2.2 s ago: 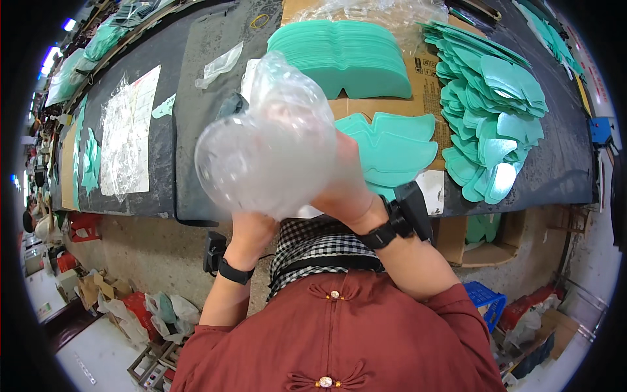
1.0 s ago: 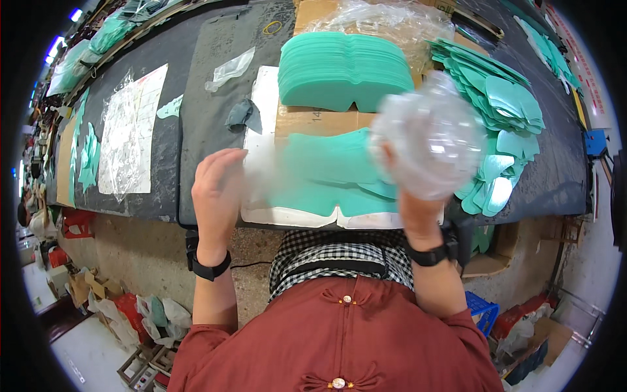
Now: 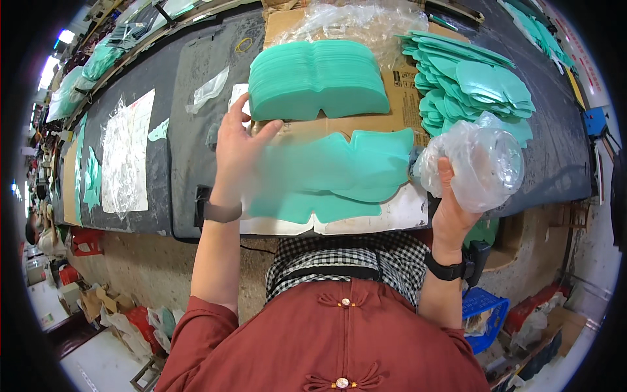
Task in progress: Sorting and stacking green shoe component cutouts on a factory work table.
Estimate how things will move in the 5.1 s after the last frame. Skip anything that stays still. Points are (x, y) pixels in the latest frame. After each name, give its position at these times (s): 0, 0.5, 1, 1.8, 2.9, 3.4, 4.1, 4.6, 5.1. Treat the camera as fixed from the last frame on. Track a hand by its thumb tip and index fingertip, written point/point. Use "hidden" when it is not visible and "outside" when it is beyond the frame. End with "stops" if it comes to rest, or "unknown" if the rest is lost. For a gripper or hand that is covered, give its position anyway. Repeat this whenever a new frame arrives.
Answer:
clear applicator bottle wrapped in plastic: (470, 165) (353, 183) (503, 183) (355, 135) (285, 173) (309, 183) (424, 159) (408, 168) (406, 170)
green shoe cutout: (319, 103) (303, 121) (328, 173) (315, 184) stops
left hand: (278, 124)/(248, 97) (266, 120)/(243, 97) (269, 177)/(267, 170) (277, 187)/(278, 176) (238, 182)/(256, 168) (229, 176)/(251, 163) (270, 185)/(278, 180) (276, 205)/(279, 191) (234, 189)/(237, 177)
right hand: (432, 168)/(467, 147) (333, 213)/(340, 173) (514, 198)/(507, 158) (341, 171)/(361, 132) (279, 201)/(284, 171) (301, 211)/(304, 174) (384, 171)/(419, 144) (376, 191)/(379, 167) (360, 202)/(375, 177)

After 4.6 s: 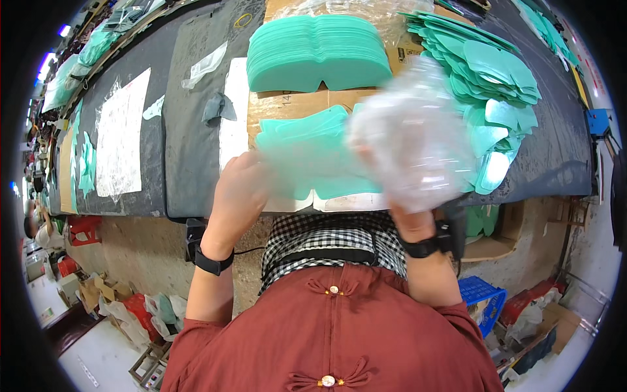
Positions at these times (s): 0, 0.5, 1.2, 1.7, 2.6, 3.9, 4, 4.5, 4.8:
clear applicator bottle wrapped in plastic: (411, 140) (408, 144) (382, 189) (468, 133) (334, 143) (301, 122) (238, 179) (384, 140) (457, 103)
left hand: (272, 180)/(275, 166) (228, 164)/(232, 153) (273, 170)/(267, 163) (283, 180)/(270, 171) (263, 179)/(267, 175) (253, 184)/(254, 172) (231, 197)/(221, 175) (255, 191)/(265, 178) (246, 179)/(258, 165)
right hand: (378, 165)/(381, 137) (360, 178)/(376, 151) (351, 208)/(359, 171) (441, 132)/(477, 115) (340, 165)/(354, 128) (288, 159)/(294, 129) (247, 194)/(244, 167) (354, 169)/(365, 133) (417, 122)/(427, 100)

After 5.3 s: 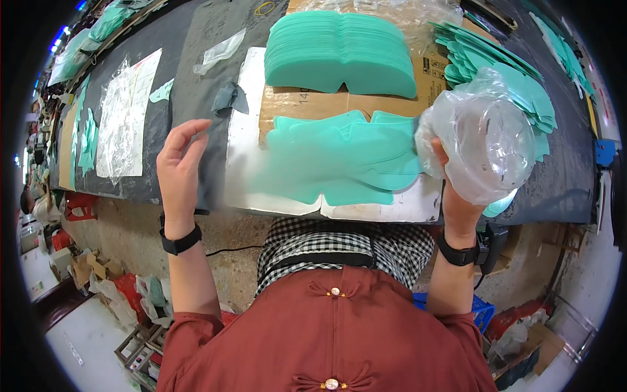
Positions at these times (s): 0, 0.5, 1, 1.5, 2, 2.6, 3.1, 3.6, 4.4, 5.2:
clear applicator bottle wrapped in plastic: (477, 140) (226, 217) (441, 109) (462, 149) (524, 177) (462, 181) (469, 162) (497, 181) (417, 131) (415, 189)
green shoe cutout: (341, 77) (341, 77) (341, 77) (323, 75) (337, 164) (347, 160) stops
left hand: (201, 139)/(206, 127) (210, 132)/(213, 122) (256, 95)/(252, 79) (279, 80)/(265, 55) (283, 157)/(281, 142) (296, 164)/(291, 149) (288, 168)/(292, 159) (279, 169)/(287, 162) (250, 142)/(288, 159) (265, 158)/(283, 155)
right hand: (434, 151)/(460, 130) (244, 219)/(237, 193) (407, 126)/(439, 99) (425, 157)/(453, 113) (540, 199)/(531, 141) (461, 194)/(458, 167) (423, 163)/(455, 139) (475, 170)/(497, 157) (370, 169)/(374, 142) (375, 206)/(393, 176)

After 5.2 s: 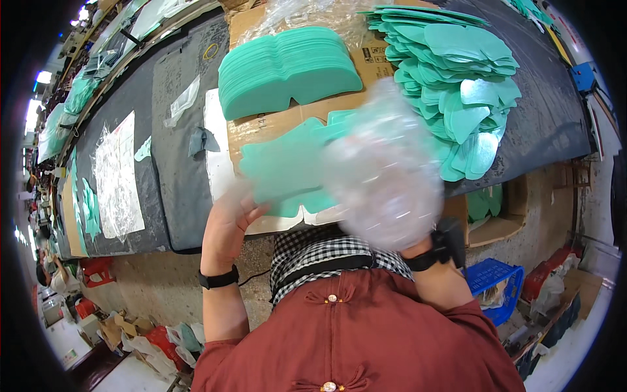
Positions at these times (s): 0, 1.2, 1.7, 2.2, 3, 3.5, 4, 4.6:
clear applicator bottle wrapped in plastic: (384, 174) (447, 121) (353, 144) (409, 152) (446, 146) (244, 224) (437, 166) (395, 166)
left hand: (241, 187)/(258, 180) (277, 193)/(284, 176) (213, 216)/(215, 204) (269, 195)/(278, 193) (270, 193)/(283, 184) (221, 220)/(217, 214) (266, 192)/(276, 181) (220, 127)/(203, 114)
right hand: (352, 202)/(358, 169) (405, 138)/(414, 110) (314, 181)/(302, 151) (364, 180)/(379, 139) (406, 160)/(422, 134) (258, 236)/(243, 202) (388, 185)/(397, 154) (356, 193)/(363, 158)

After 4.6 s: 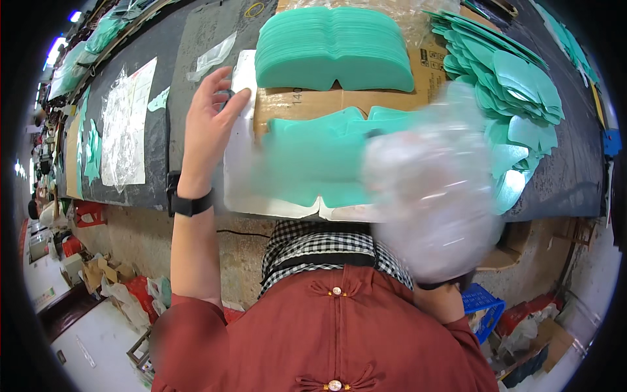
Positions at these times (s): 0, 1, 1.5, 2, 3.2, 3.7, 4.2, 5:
clear applicator bottle wrapped in plastic: (433, 186) (481, 161) (436, 217) (474, 169) (280, 176) (500, 186) (294, 204) (471, 213)
green shoe cutout: (335, 73) (289, 77) (257, 106) (344, 160) (374, 159) (344, 162) (339, 154) (339, 154)
left hand: (248, 92)/(231, 74) (232, 87)/(232, 75) (192, 146)/(193, 128) (293, 165)/(282, 142) (251, 160)/(257, 145) (252, 153)/(267, 148) (239, 145)/(269, 150) (240, 150)/(263, 152)
right hand: (385, 202)/(403, 167) (419, 169)/(449, 144) (409, 223)/(385, 180) (423, 167)/(471, 130) (278, 205)/(275, 164) (462, 176)/(497, 164) (284, 219)/(291, 172) (426, 202)/(459, 180)

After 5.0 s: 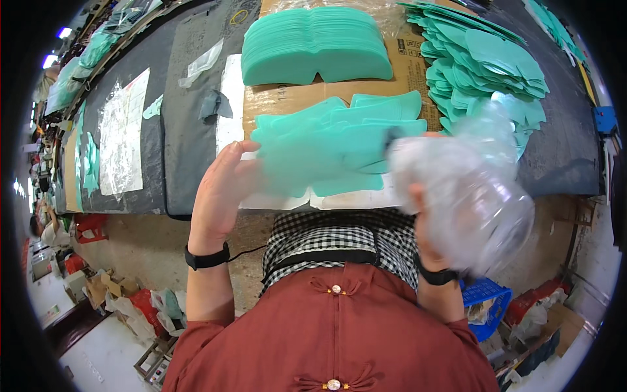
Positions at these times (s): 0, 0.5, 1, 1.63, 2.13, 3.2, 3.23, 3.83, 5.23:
clear applicator bottle wrapped in plastic: (462, 191) (444, 178) (476, 124) (446, 146) (439, 171) (420, 178) (398, 179) (478, 164) (445, 169)
left hand: (232, 145)/(255, 147) (265, 160)/(271, 150) (272, 167)/(277, 158) (287, 177)/(299, 166) (290, 174)/(295, 164) (300, 190)/(307, 176) (300, 188)/(306, 173) (293, 180)/(305, 170) (250, 128)/(253, 113)
right hand: (416, 185)/(446, 159) (382, 205)/(412, 163) (441, 137)/(472, 116) (414, 156)/(424, 134) (395, 171)/(420, 144) (375, 181)/(397, 149) (357, 185)/(375, 150) (438, 159)/(450, 142) (405, 173)/(416, 149)

